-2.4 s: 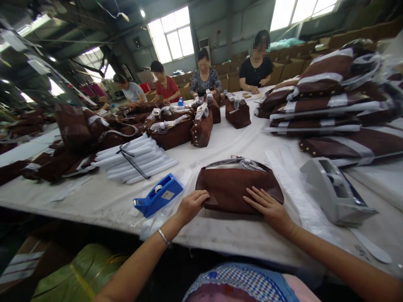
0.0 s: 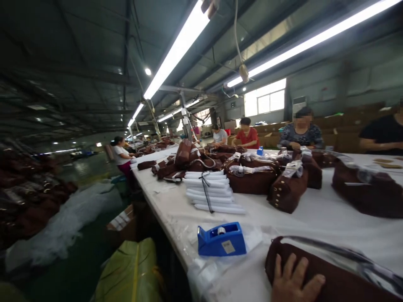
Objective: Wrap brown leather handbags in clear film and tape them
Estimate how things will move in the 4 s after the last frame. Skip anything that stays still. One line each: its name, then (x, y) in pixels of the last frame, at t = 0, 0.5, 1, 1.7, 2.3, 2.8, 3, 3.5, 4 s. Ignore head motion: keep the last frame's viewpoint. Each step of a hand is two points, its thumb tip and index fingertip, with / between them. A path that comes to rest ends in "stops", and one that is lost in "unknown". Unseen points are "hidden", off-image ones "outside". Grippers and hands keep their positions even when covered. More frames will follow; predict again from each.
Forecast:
brown leather handbag: (331, 275) (323, 277) (338, 293) outside outside outside outside outside outside
left hand: outside/(327, 278) (317, 298)/(310, 263) outside outside/(312, 291) (304, 275)/(302, 248) outside outside outside/(344, 275) outside

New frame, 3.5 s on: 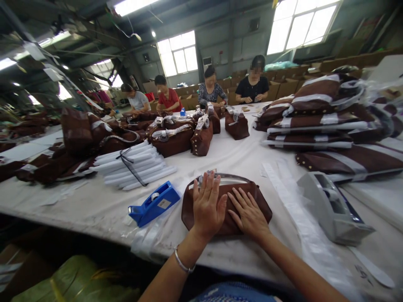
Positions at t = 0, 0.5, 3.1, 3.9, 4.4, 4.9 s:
white foam roll: hidden hidden (264, 269) (256, 227) stops
left hand: (223, 198)/(220, 179) (225, 214)/(228, 200) (216, 223)/(230, 210) (216, 226)/(230, 214) unknown
right hand: (231, 210)/(228, 193) (235, 215)/(230, 201) (302, 248)/(302, 242) (269, 228)/(267, 218) unknown

